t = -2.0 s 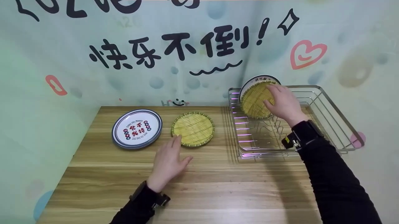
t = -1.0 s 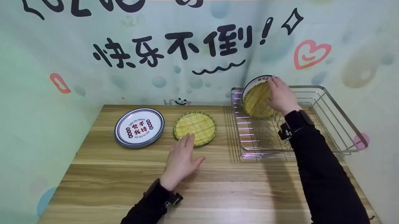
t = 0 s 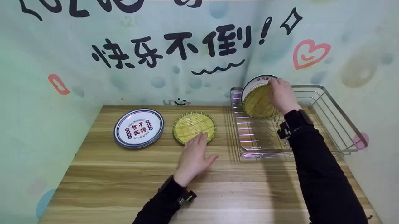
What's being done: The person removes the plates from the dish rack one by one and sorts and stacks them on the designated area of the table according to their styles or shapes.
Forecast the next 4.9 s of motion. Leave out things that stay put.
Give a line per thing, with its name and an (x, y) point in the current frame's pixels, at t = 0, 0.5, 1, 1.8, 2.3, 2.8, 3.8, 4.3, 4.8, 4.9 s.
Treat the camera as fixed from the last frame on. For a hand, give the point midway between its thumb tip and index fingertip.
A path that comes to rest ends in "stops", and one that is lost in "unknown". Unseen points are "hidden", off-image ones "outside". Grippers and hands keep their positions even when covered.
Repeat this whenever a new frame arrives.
round woven bamboo plate: (261, 101) (262, 102) (263, 103) (265, 97) (265, 89) (263, 89) (253, 92) (249, 94) (241, 98) (240, 100)
left hand: (211, 140) (216, 139) (218, 138) (220, 134) (221, 128) (219, 127) (214, 123) (213, 118) (210, 111) (209, 110)
right hand: (270, 84) (271, 83) (272, 84) (278, 77) (282, 70) (281, 68) (275, 69) (271, 71) (264, 76) (262, 77)

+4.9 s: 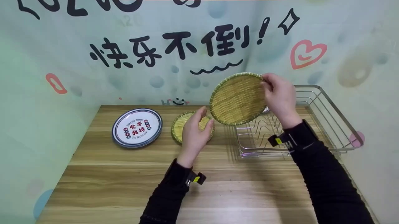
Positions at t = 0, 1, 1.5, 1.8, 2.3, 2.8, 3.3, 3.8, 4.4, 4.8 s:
round woven bamboo plate: (238, 99) (230, 106) (229, 107) (228, 108) (226, 111) (223, 111) (218, 112) (210, 113) (202, 115) (200, 116)
left hand: (208, 109) (206, 113) (204, 114) (203, 114) (201, 114) (197, 114) (193, 115) (185, 115) (179, 116) (177, 117)
right hand: (260, 76) (251, 83) (250, 83) (249, 85) (246, 90) (244, 94) (244, 101) (244, 107) (247, 112) (251, 116)

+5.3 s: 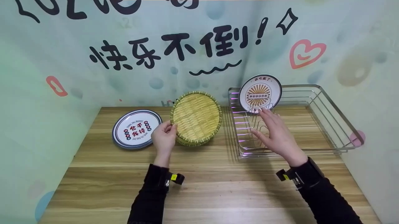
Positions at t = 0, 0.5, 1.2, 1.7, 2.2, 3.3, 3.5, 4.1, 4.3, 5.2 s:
round woven bamboo plate: (196, 118) (195, 119) (194, 122) (192, 123) (192, 124) (193, 128) stops
left hand: (174, 119) (174, 121) (173, 123) (173, 124) (173, 124) (174, 126) (172, 127) (169, 127) (170, 128) (177, 135)

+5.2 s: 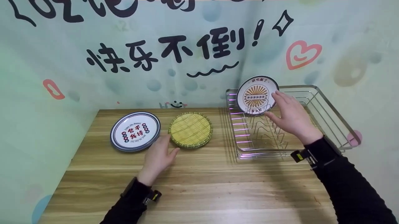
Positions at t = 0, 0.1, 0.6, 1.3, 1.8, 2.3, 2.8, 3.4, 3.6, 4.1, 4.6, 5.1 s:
left hand: (175, 137) (175, 138) (176, 142) (180, 146) (183, 148) (190, 148) (196, 144) (201, 138) (202, 136) (205, 132) (208, 128) (210, 126)
right hand: (269, 99) (268, 98) (268, 93) (263, 90) (259, 88) (256, 85) (255, 83) (253, 80) (253, 80) (260, 77) (261, 80) (263, 80)

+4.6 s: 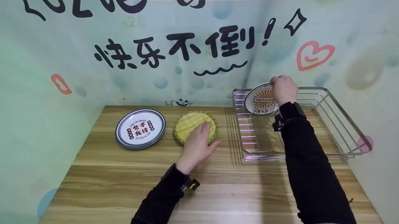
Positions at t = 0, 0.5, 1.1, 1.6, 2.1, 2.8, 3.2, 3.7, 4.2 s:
white plate with orange sunburst: (264, 99) (265, 99) (264, 92) (263, 86) (261, 83) (251, 86) (246, 90) (239, 95) (233, 100)
right hand: (270, 80) (272, 80) (274, 73) (275, 67) (277, 64) (269, 66) (264, 70) (258, 75) (251, 79)

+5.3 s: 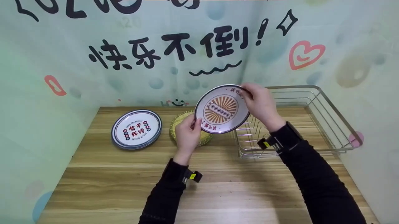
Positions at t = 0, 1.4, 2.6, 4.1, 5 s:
white plate with orange sunburst: (222, 110) (219, 112) (198, 114) (164, 116) (144, 120)
left hand: (200, 113) (195, 115) (177, 120) (147, 126) (131, 131)
right hand: (239, 88) (234, 93) (240, 109) (255, 120) (269, 122)

